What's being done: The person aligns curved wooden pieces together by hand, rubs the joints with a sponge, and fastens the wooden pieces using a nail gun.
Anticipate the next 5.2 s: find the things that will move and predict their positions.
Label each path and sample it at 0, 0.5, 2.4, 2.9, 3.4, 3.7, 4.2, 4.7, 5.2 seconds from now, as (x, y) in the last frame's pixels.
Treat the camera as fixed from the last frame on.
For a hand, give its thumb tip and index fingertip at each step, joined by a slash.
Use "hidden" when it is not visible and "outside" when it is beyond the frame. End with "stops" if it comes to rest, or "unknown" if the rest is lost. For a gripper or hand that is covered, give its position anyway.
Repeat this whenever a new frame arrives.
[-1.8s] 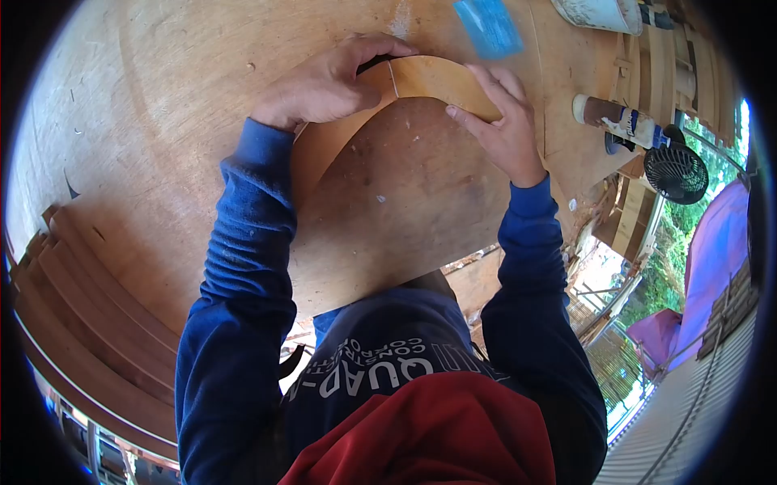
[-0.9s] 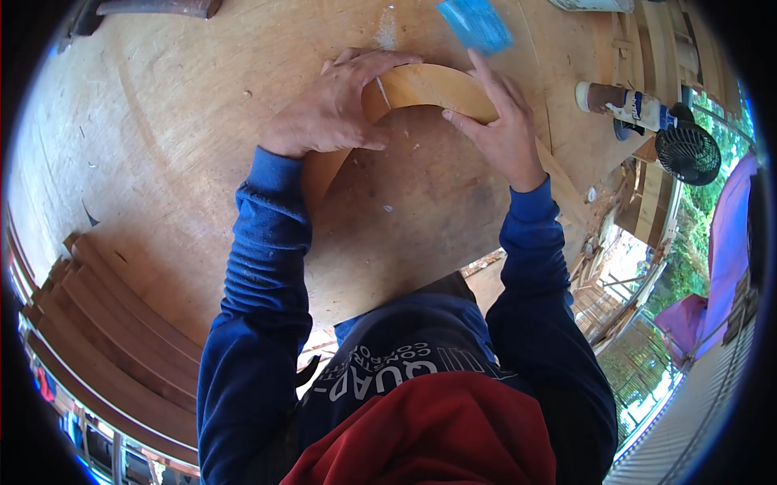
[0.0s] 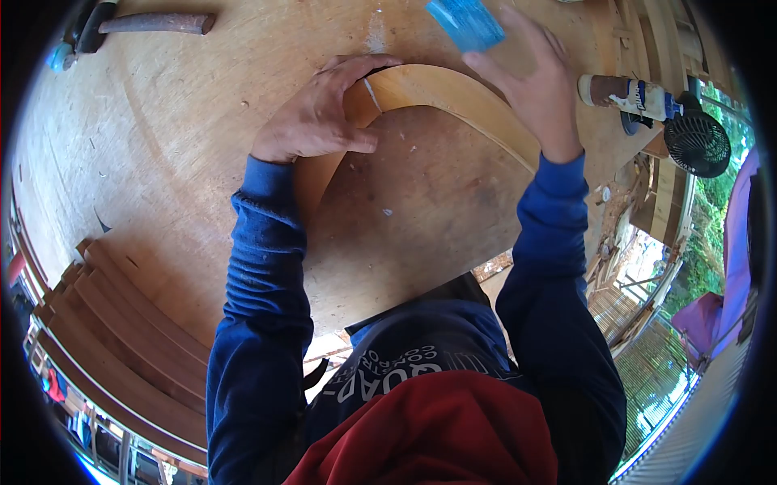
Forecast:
blue sponge-like glue bottle: (465, 22) (434, 66) (384, 18) stops
left hand: (362, 139)/(395, 63) (347, 120)/(376, 24) unknown
right hand: (473, 62)/(509, 3) (422, 90)/(454, 29) unknown

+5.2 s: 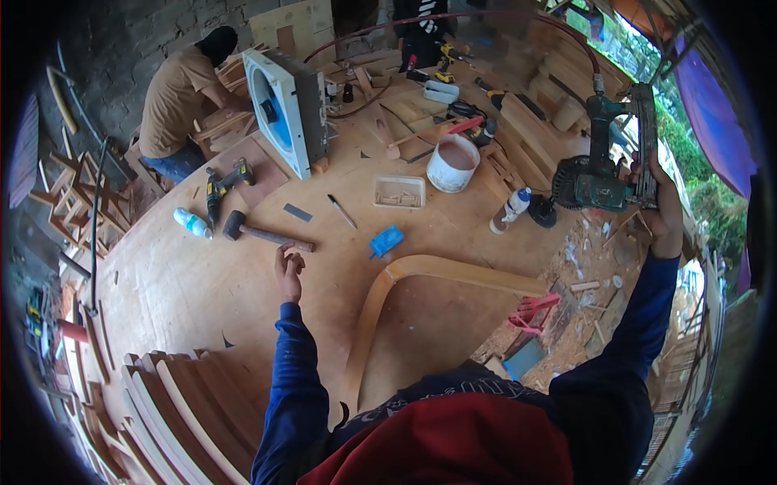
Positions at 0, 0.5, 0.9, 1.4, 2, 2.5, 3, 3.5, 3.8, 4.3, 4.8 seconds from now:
curved wooden piece (shorter bend): (364, 330) (364, 330) (364, 330) (364, 330) (364, 330) (364, 330) (364, 330) (349, 368) (377, 290) (376, 324) (374, 328)
curved wooden piece (longer bend): (467, 273) (467, 273) (467, 273) (467, 273) (467, 273) (467, 273) (467, 273) (467, 273) (467, 273) (467, 273) (429, 265)
teal pneumatic nail gun: (605, 155) (666, 243) (672, 296) (627, 308) (618, 288) (660, 210) (581, 158) (358, 200) (345, 223) (353, 235) (342, 255)
left hand: (295, 256)/(293, 244) (360, 229)/(348, 204) (520, 180)/(520, 135) (610, 297)/(641, 266) (607, 261)/(610, 252) (635, 210)/(625, 199) (571, 202)/(539, 177) (386, 302)/(367, 285) (381, 294)/(366, 272) (390, 291)/(387, 261) (387, 286)/(388, 260)
right hand: (652, 151)/(636, 155) (685, 269)/(673, 267) (683, 324)/(680, 315) (642, 311)/(643, 318) (673, 286)/(670, 270) (645, 247)/(642, 224) (579, 184)/(576, 171) (389, 199)/(383, 192) (361, 219)/(349, 213) (371, 238)/(363, 214) (421, 275)/(420, 253)

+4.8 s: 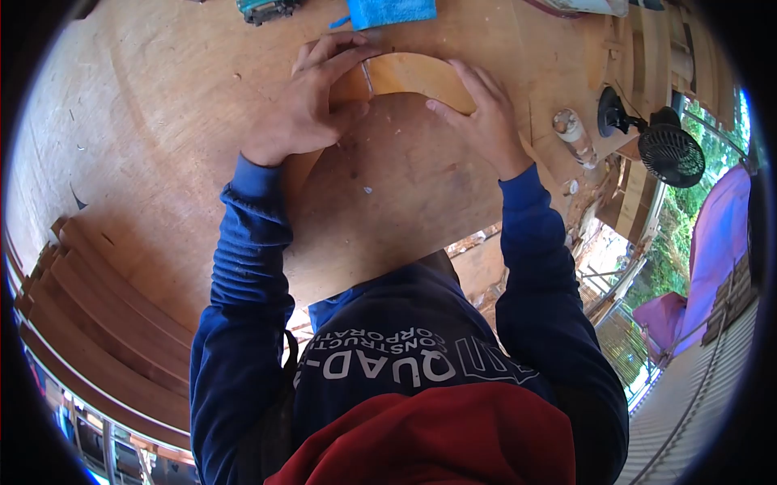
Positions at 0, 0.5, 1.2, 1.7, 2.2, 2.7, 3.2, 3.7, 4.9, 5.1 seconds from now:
curved wooden piece (shorter bend): (301, 167) (307, 166) (318, 166) (374, 87) (376, 89) (383, 93) (377, 90) (366, 82) (335, 122) hidden
curved wooden piece (longer bend): (447, 82) (441, 81) (441, 81) (444, 81) (442, 82) (444, 83) (446, 83) (484, 118) stops
teal pneumatic nail gun: (270, 8) (270, 8) (270, 8) (270, 8) (270, 8) (270, 8) (270, 8) (270, 8) (477, 8) (384, 88)
left hand: (353, 104)/(379, 50) (357, 99)/(386, 55) (374, 108)/(382, 52) (379, 96)/(379, 49) (382, 95)/(378, 50) (388, 93)/(387, 49) (381, 95)/(383, 49) (375, 98)/(382, 54) (372, 98)/(373, 57) (365, 90)/(369, 55)
right hand: (433, 103)/(451, 61) (433, 100)/(450, 60) (434, 101)/(451, 61) (437, 100)/(453, 62) (437, 100)/(455, 60) (438, 99)/(454, 61) (438, 99)/(456, 60) (475, 18)/outside (563, 72)/outside (454, 95)/(426, 50)

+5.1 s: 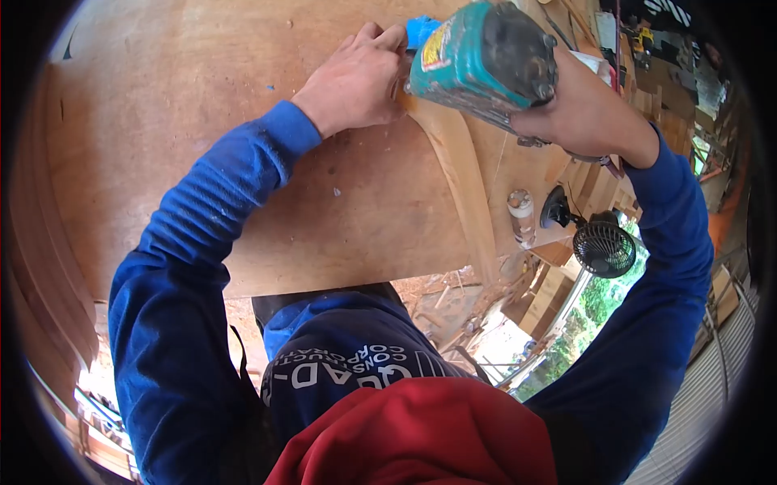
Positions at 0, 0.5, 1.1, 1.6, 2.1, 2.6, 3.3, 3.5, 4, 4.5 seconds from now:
curved wooden piece (shorter bend): hidden hidden hidden (394, 89) (389, 87) (394, 87) (362, 101) (353, 105) (328, 118) (326, 116)
curved wooden piece (longer bend): (464, 172) (464, 172) (464, 172) (464, 172) (464, 172) (464, 172) (464, 172) (464, 172) (446, 125) (445, 123)
teal pneumatic nail gun: (488, 70) (482, 93) (461, 109) (506, 82) (501, 97) (554, 106) outside outside stops
right hand: (499, 112)/(488, 76) (482, 109)/(456, 62) (473, 135)/(453, 83) (521, 98)/(524, 61) (517, 111)/(528, 77) (565, 117)/(594, 75) (293, 7)/outside (392, 25)/outside (433, 131)/(452, 100) (435, 132)/(453, 100)

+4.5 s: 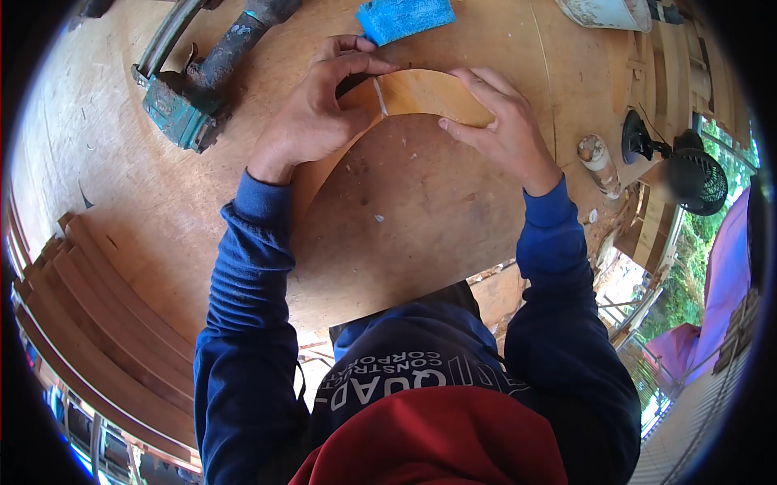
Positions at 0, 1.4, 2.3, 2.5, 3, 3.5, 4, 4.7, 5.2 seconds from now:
curved wooden piece (shorter bend): (318, 167) (335, 169) (335, 169) (335, 169) (335, 169) (313, 173) (309, 181) (313, 185) (309, 179)
curved wooden piece (longer bend): (464, 99) (522, 150) (554, 190) (557, 190) (553, 185) (475, 107) (468, 101) (457, 98) (459, 98)
left hand: (365, 111)/(392, 71) (364, 107)/(400, 63) (550, 216)/(573, 199) (552, 216)/(576, 199) (544, 218)/(575, 188) (354, 115)/(379, 53) (343, 114)/(396, 39) (383, 117)/(395, 36) (375, 130)/(395, 42)
right hand: (452, 120)/(455, 75) outside (539, 242)/(541, 237) (544, 239)/(547, 234) (544, 238)/(559, 229) (459, 130)/(465, 70) (454, 122)/(457, 72) stops

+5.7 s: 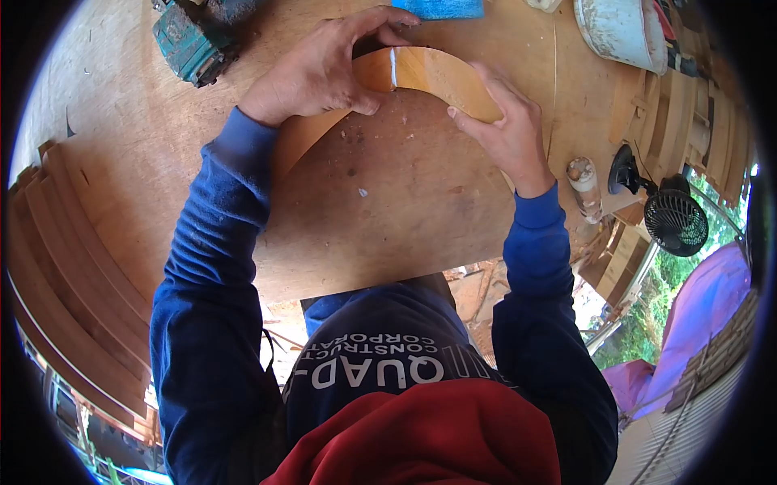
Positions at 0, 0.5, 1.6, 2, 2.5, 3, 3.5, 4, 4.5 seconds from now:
curved wooden piece (shorter bend): (303, 133) (304, 136) (380, 109) (418, 98) (390, 71) (301, 115) stops
curved wooden piece (longer bend): (469, 90) (469, 89) (478, 98) (475, 97) (479, 98) (490, 101) (495, 120) (505, 143) (508, 143)
blue sponge-like glue bottle: (439, 7) (439, 7) (372, 65) (345, 84) outside stops
left hand: (374, 101)/(424, 24) (381, 98)/(427, 32) (402, 102)/(405, 54) (386, 125)/(389, 52) (430, 85)/outside (464, 126)/(526, 78) (471, 121)/(517, 71) (479, 132)/(506, 106) (480, 130)/(505, 106)
right hand: (456, 110)/(469, 64) (455, 107)/(470, 64) (458, 110)/(473, 66) (459, 108)/(474, 65) (459, 111)/(475, 67) (466, 102)/(480, 60) (474, 123)/(518, 67) (492, 158)/(517, 121) (493, 158)/(518, 120)

